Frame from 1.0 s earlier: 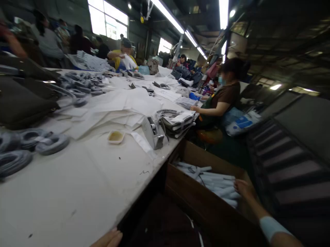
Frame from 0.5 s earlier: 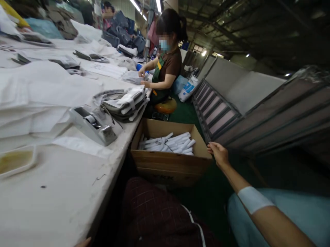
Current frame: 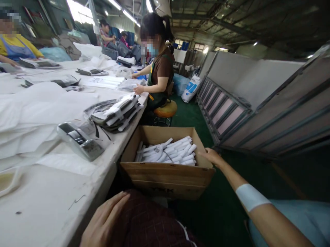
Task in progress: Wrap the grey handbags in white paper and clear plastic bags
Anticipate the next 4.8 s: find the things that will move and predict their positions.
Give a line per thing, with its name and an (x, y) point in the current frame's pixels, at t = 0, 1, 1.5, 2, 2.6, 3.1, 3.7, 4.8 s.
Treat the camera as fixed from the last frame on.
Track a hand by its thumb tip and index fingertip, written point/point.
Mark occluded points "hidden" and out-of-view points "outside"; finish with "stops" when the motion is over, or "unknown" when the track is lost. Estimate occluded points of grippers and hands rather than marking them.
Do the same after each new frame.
tied bundle of white foam tubes: (169, 152) (169, 168) (170, 168) (169, 175) (168, 177) (167, 169) stops
bunch of long white paper strips: hidden hidden (175, 145) (175, 145) (175, 145) (176, 145) (176, 146) (184, 119)
left hand: (126, 209)/(135, 191) (159, 191)/(160, 194) (163, 169)/(170, 165) (156, 179)/(160, 179) (167, 165)/(167, 167) (166, 174)/(165, 174) (165, 173)/(164, 174) (165, 165)/(163, 164)
right hand: (199, 153)/(202, 150) (178, 141)/(178, 143) unknown

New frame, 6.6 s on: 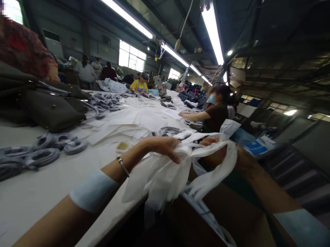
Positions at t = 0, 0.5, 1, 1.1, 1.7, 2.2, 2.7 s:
bunch of long white paper strips: (180, 165) (179, 145) (169, 167) (169, 166) (162, 154) (140, 157) (131, 161)
left hand: (179, 165)/(181, 157) (172, 129)/(182, 130) (166, 117)/(172, 118) (162, 115)/(166, 116) (125, 134)/(126, 132) (127, 143)/(128, 148) (134, 154)/(138, 142)

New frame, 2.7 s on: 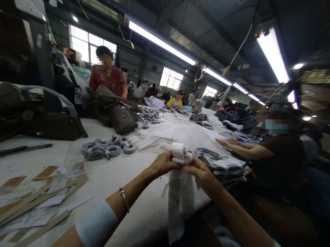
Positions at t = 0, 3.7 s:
left hand: (182, 168)/(185, 157) outside

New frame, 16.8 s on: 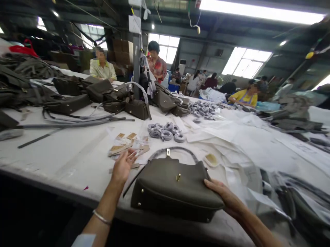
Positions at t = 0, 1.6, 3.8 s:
left hand: (125, 151)/(128, 149) (180, 222)/(186, 192) (181, 202)/(185, 189)
right hand: (204, 179)/(201, 185) (176, 195)/(171, 178) (187, 216)/(181, 184)

